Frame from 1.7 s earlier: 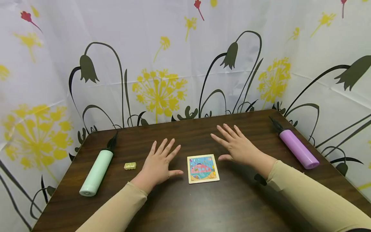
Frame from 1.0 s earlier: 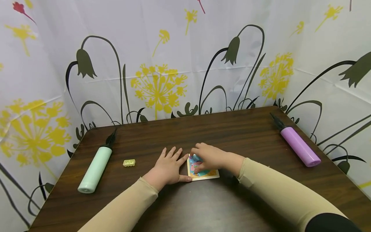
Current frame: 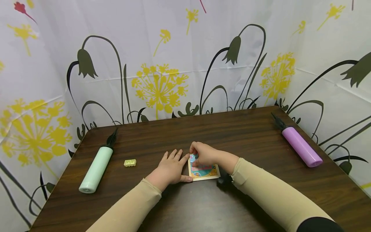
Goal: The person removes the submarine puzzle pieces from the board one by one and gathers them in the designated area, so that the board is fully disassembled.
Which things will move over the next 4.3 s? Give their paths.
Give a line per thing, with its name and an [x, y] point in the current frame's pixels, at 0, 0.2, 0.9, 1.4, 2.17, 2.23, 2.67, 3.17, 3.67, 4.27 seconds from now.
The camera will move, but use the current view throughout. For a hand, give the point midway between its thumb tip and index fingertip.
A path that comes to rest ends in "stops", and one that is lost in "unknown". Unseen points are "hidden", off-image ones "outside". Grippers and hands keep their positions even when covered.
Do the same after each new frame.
blue and purple corner puzzle piece: [192, 158] [194, 158] [225, 145] [224, 146] stops
blue edge puzzle piece: [202, 158] [202, 158] [202, 158] [202, 158] [200, 158] [200, 158] [199, 157] [200, 156] [204, 151] [241, 147]
right hand: [185, 159] [185, 156] [215, 141] [201, 150] [190, 161] [190, 160] [190, 158] [191, 156] [196, 148] [232, 143]

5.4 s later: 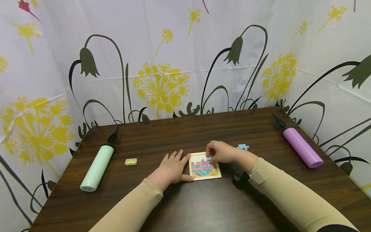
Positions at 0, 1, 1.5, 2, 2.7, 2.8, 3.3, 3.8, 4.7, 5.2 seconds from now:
light blue corner puzzle piece: [209, 158] [210, 154] [254, 141] [256, 143] [260, 145] stops
pink submarine tail puzzle piece: [195, 166] [195, 166] [195, 166] [195, 166] [195, 166] [195, 165] [196, 165] [201, 162] [228, 161] hidden
right hand: [202, 159] [202, 152] [239, 137] unknown

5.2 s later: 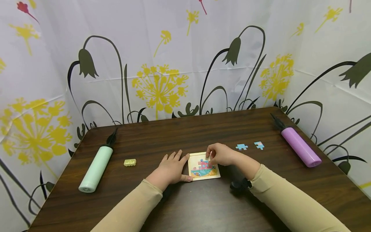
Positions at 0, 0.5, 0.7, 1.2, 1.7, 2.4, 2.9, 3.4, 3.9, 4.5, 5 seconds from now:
pink and blue center puzzle piece: [202, 164] [202, 165] [202, 164] [202, 164] [204, 162] [234, 151] [246, 159] stops
pink submarine nose puzzle piece: [210, 166] [210, 166] [210, 166] [210, 166] [210, 166] [210, 166] [210, 166] [210, 166] [210, 164] [209, 164] [213, 157]
right hand: [200, 160] [196, 164] [196, 164] [196, 164] [196, 161] [226, 148] [237, 153] [213, 157] [201, 164] [201, 164] [206, 156]

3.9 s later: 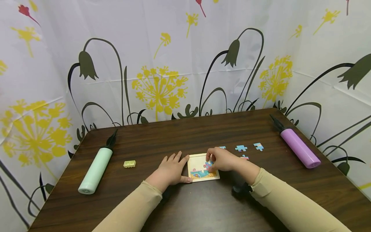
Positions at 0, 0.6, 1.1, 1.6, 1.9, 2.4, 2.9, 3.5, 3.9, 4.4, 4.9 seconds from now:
pink submarine nose puzzle piece: [209, 166] [209, 165] [213, 158] [262, 155] [267, 159] stops
blue and orange corner puzzle piece: [195, 175] [195, 175] [195, 175] [195, 175] [195, 175] [195, 175] [195, 174] [195, 174] [196, 173] [197, 172] [221, 167]
right hand: [201, 165] [201, 165] [205, 157] [251, 151] [256, 155] [221, 152] [191, 171] [190, 174] [190, 174] [190, 169] [215, 164]

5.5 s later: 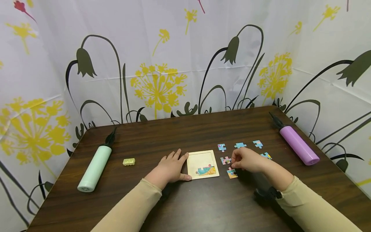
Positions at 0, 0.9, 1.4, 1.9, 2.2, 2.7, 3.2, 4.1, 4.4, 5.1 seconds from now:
teal edge puzzle piece: [203, 171] [202, 171] [202, 170] [224, 162] [249, 170] [252, 173] stops
right hand: [224, 165] [198, 170] [198, 167] [220, 158] [242, 164] [243, 164] [212, 166] [204, 166] [204, 163] unknown

